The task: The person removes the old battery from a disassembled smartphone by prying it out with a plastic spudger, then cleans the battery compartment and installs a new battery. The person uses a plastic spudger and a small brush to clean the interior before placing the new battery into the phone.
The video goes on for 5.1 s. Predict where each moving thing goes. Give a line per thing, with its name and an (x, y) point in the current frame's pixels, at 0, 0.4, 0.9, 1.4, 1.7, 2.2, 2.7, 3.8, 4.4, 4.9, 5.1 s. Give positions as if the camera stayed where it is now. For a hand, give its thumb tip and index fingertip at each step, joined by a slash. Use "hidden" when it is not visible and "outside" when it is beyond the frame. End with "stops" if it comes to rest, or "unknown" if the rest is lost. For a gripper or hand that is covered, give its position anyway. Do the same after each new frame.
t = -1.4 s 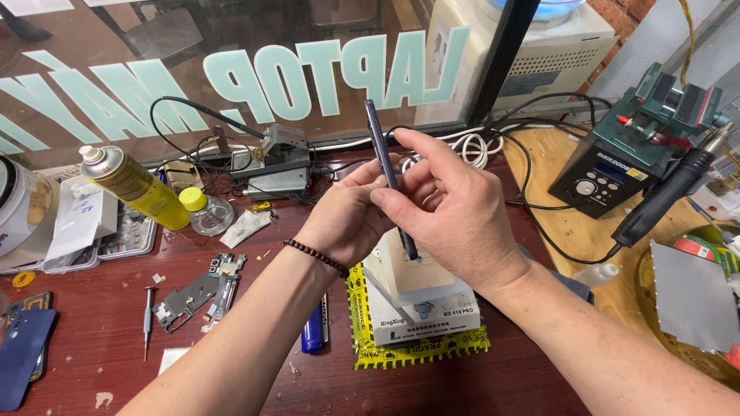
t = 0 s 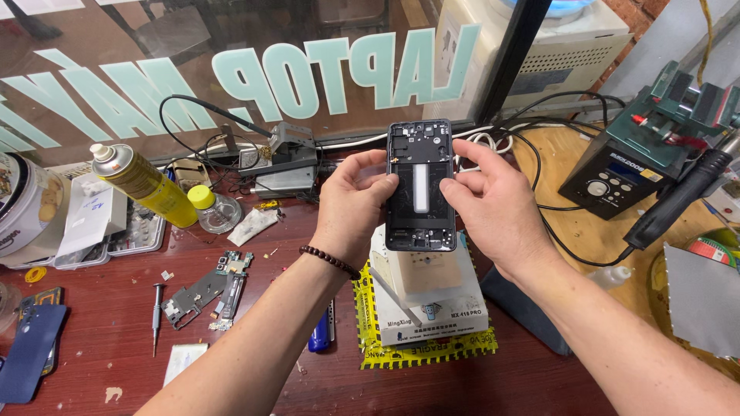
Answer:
black smartphone frame: (420, 186) (417, 188) (417, 194) (418, 199) (421, 202) (426, 206) (416, 203) (391, 204) (288, 209) (368, 213) (406, 208)
translucent plastic sheet: (427, 268) (427, 268) (427, 268) (427, 268) (427, 268) (427, 268) (427, 268) (427, 268) (428, 231) (433, 279) (433, 279)
left hand: (394, 179)/(389, 158) (390, 182)/(384, 160) (392, 184)/(387, 164) (395, 190)/(389, 171) (398, 189)/(394, 172) (400, 195)/(394, 170) (393, 193)/(389, 170) (367, 195)/(365, 174) (266, 204)/(262, 183) (347, 206)/(341, 185) (383, 202)/(378, 179)
right hand: (443, 185)/(446, 147) (439, 187)/(440, 152) (441, 195)/(443, 157) (442, 200)/(445, 163) (442, 205)/(448, 168) (454, 201)/(453, 171) (443, 202)/(439, 172) (427, 205)/(425, 177) (444, 218)/(457, 218) (449, 212)/(457, 197) (436, 198)/(416, 185)

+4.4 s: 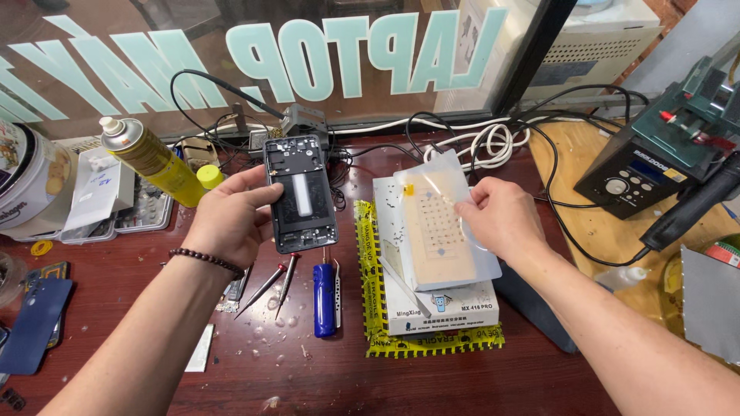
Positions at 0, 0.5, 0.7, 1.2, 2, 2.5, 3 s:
black smartphone frame: (301, 193) (382, 201) (423, 198) (437, 192) (441, 184) (443, 181) (440, 219)
translucent plastic sheet: (445, 222) (451, 271) stops
left hand: (279, 187)/(275, 165) (362, 193)/(356, 171) (399, 190)/(395, 167) (404, 184)/(410, 168) (404, 168)/(413, 165) (404, 168)/(415, 162) (407, 212)/(408, 200)
right hand: (459, 210)/(472, 210) (466, 204)/(474, 189) (455, 188)/(434, 174) (465, 191)/(451, 165) (471, 179)/(452, 156) (477, 170)/(454, 155) (459, 207)/(451, 196)

